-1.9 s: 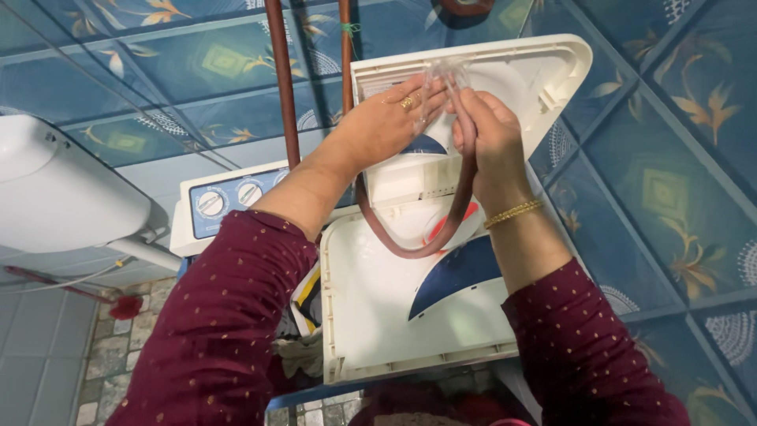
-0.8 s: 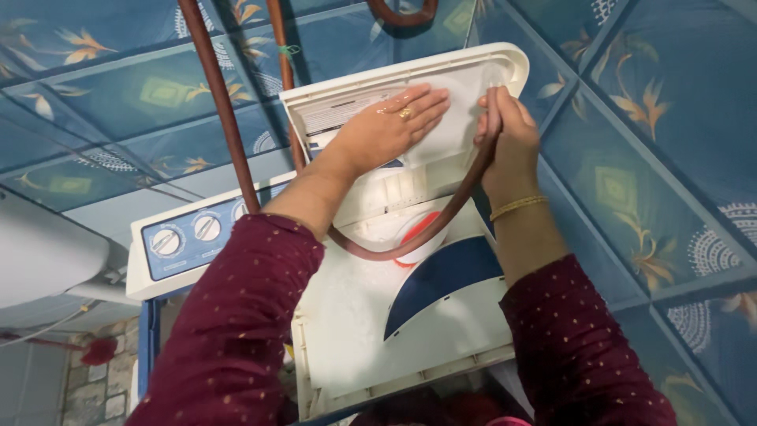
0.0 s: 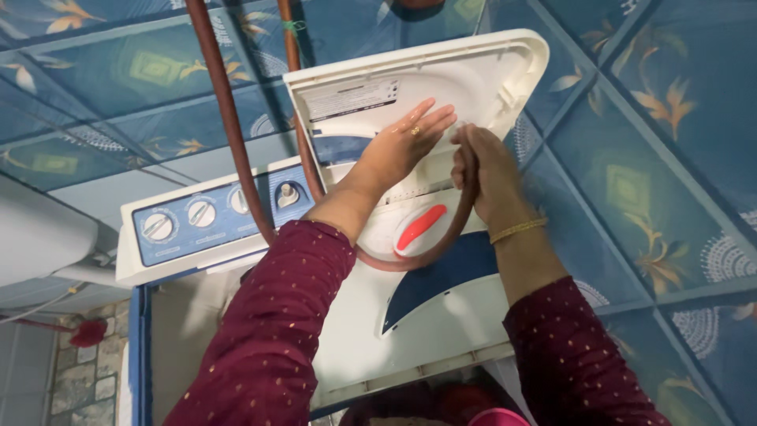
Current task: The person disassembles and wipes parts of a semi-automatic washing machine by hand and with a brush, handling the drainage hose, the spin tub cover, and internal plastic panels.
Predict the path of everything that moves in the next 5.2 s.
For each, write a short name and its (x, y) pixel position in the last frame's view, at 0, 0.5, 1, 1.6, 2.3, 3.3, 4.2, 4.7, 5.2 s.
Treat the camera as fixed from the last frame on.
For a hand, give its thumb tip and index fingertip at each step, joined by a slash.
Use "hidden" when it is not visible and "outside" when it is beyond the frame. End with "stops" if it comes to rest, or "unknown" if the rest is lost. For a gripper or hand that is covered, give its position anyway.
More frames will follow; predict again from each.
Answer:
brown rubber hose: (390, 265) (380, 268) (375, 293) (343, 299) (270, 285) (188, 299) (216, 310) (185, 303) (125, 310)
red and white scrub brush: (420, 228) (420, 228) (420, 228) (420, 228) (420, 228) (420, 228) (396, 252) (393, 290) (303, 322)
left hand: (420, 144)/(447, 119) (367, 151)/(393, 126) (386, 230)/(395, 222) (411, 296)/(399, 289) (351, 333)/(330, 336) (280, 347)/(253, 351) (311, 355)/(289, 350) (296, 335)/(268, 331) (228, 375)/(195, 362)
right hand: (473, 128)/(459, 139) (429, 130)/(421, 143) (397, 188)/(391, 204) (427, 201)/(421, 216) (401, 289)/(412, 259) (364, 327)/(368, 315) (404, 259)/(405, 240) (402, 287)/(401, 263) (326, 312)/(316, 287)

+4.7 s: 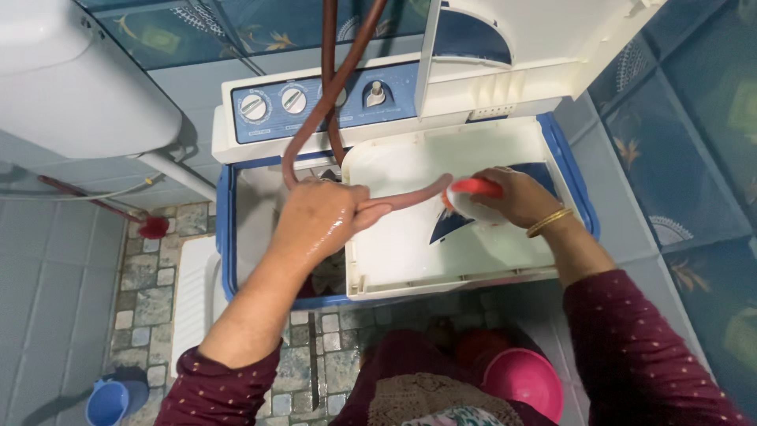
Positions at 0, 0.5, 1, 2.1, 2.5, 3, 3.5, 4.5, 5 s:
brown rubber hose: (289, 166) (238, 160) (178, 139) (482, 252) (459, 252) (393, 219) (361, 242) (311, 256) (292, 245)
red and white scrub brush: (473, 195) (387, 207) (372, 200) (589, 369) (515, 396) (537, 398) stops
detached white washer lid with blue window: (450, 207) (450, 207) (450, 207) (450, 207) (450, 207) (450, 207) (460, 206) (490, 321) (459, 332)
left hand: (387, 212)/(356, 208) (323, 237)/(291, 224) (269, 220)/(239, 207) (557, 355)/(532, 334) (513, 357)/(502, 326) (457, 297)/(429, 285) (447, 333)/(410, 319) (415, 331)/(378, 311) (402, 322)/(359, 298)
right hand: (475, 200)/(475, 178) (404, 208)/(393, 186) (394, 185)/(389, 168) (592, 373)/(587, 357) (505, 388)/(512, 377) (545, 347)/(567, 339) (476, 289)/(471, 275) (544, 398)/(546, 390) (535, 404)/(549, 402)

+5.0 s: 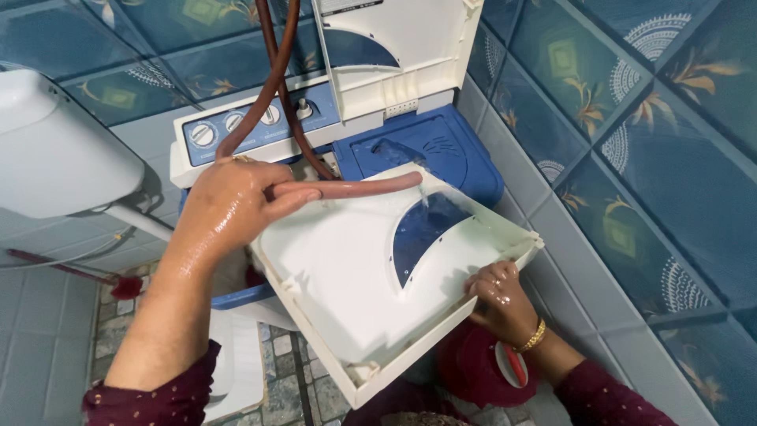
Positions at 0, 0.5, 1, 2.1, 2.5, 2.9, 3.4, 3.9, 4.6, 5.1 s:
brown rubber hose: (227, 147) (224, 135) (326, 108) (379, 99) (293, 145) (296, 147) (313, 162) (308, 162) (316, 154) (306, 147)
detached white washer lid with blue window: (396, 266) (392, 244) (406, 218) (546, 90) (482, 145) (438, 178) (435, 179) (430, 175) stops
left hand: (314, 199)/(286, 196) (312, 185)/(289, 182) (320, 109)/(286, 124) (379, 101)/(346, 120) (385, 149)/(355, 162) (377, 167)/(359, 169) (394, 196)/(373, 192) (388, 185)/(367, 189) (391, 163)/(367, 175) (367, 156)/(348, 169)
right hand: (468, 311)/(472, 298) (483, 285)/(483, 265) (516, 248)/(521, 231) (548, 155)/(542, 139) (494, 181)/(485, 176) (483, 209)/(471, 204) (469, 207)/(462, 231) (423, 199)/(441, 175) (423, 150)/(441, 131) (399, 150)/(414, 128)

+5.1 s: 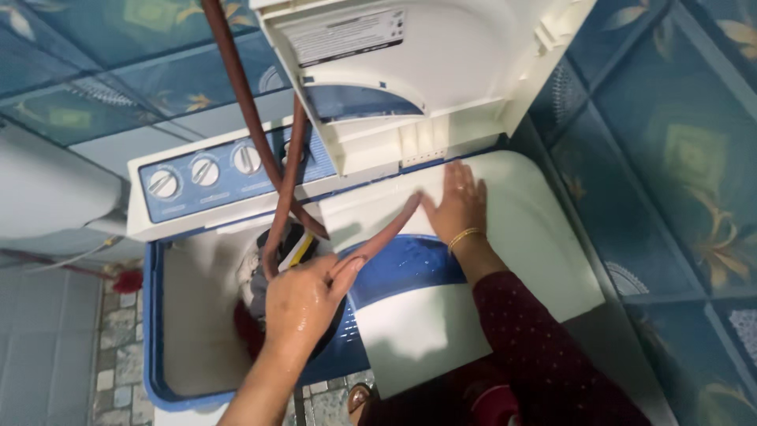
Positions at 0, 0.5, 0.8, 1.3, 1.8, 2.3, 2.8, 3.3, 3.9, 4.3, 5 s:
brown rubber hose: (271, 254) (272, 257) (279, 256) (279, 276) (281, 293) (207, 308) (194, 314) (217, 302) (244, 301) (299, 306) (275, 312)
detached white washer lid with blue window: (455, 260) (455, 260) (455, 260) (463, 282) (464, 274) (465, 271) (454, 256) stops
left hand: (361, 267)/(334, 278) (367, 278)/(337, 293) (375, 263)/(349, 276) (374, 306)/(350, 303) (372, 315)/(376, 271) (290, 333)/(304, 300) (279, 345)/(297, 314) (292, 334)/(318, 307) (313, 347)/(328, 320) (404, 356)/(425, 326) (371, 346)/(397, 325)
right hand: (417, 197)/(442, 164) (472, 176)/(499, 154) (404, 215)/(416, 179) (431, 201)/(450, 173) (439, 290)/(463, 253) (362, 313)/(383, 264) (369, 303)/(367, 263) (389, 286)/(389, 256) (399, 315)/(386, 285) (401, 316)/(401, 290) (431, 335)/(439, 297)

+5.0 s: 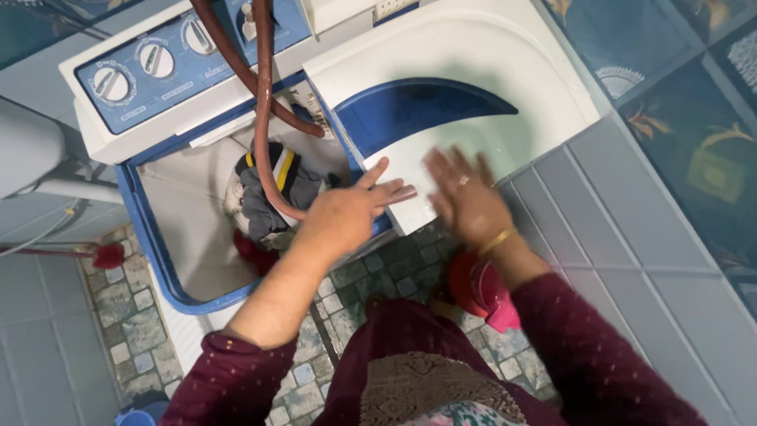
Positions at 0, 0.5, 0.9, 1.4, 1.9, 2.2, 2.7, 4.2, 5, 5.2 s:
brown rubber hose: (272, 195) (270, 193) (275, 172) (282, 153) (286, 153) (291, 160) (293, 142) (274, 192) (284, 197) (287, 199)
left hand: (379, 211)/(401, 185) (376, 194)/(385, 168) (417, 170)/(426, 124) (407, 133)/(424, 91) (412, 129)/(425, 80) (411, 129)/(419, 80) (428, 129)/(461, 87) (368, 156)/(361, 118) (372, 165)/(351, 147) (371, 161)/(350, 148)
right hand: (435, 193)/(436, 153) (432, 164)/(446, 125) (469, 129)/(492, 94) (447, 101)/(456, 66) (438, 44)/(444, 14) (439, 39)/(440, 13) (502, 60)/(526, 37) (399, 130)/(394, 92) (342, 92)/(334, 67) (376, 130)/(357, 101)

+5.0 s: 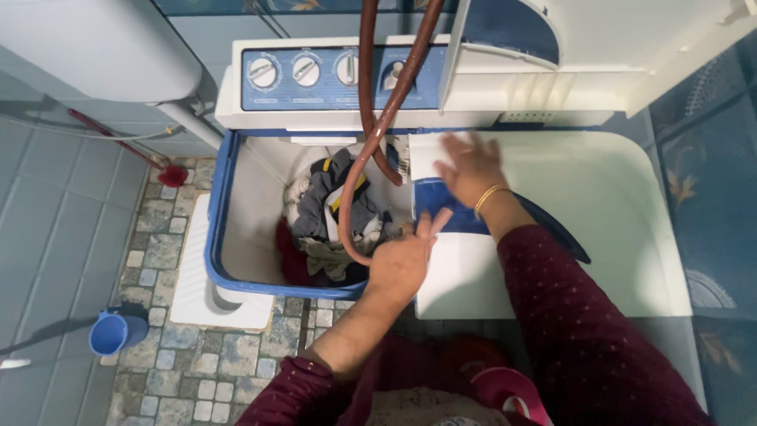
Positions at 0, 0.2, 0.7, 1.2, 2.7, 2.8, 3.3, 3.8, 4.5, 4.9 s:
brown rubber hose: (345, 231) (347, 233) (350, 217) (315, 214) (331, 194) (332, 193) (367, 184) (370, 181) (389, 182) (396, 165)
left hand: (433, 244)/(424, 218) (434, 240)/(422, 219) (435, 178)/(421, 154) (395, 229)/(416, 213) (435, 299)/(441, 296) (442, 295)/(458, 292) (494, 302)/(515, 293) (491, 308)/(512, 302) (505, 300)/(524, 293) (542, 276)/(562, 268)
right hand: (440, 166)/(445, 140) (453, 216)/(449, 182) (454, 275)/(467, 220) (415, 245)/(452, 201) (463, 284)/(495, 272) (460, 295)/(487, 276) (506, 292)/(562, 292) (493, 303)/(528, 307) (614, 276)/(640, 290) (595, 272)/(638, 280)

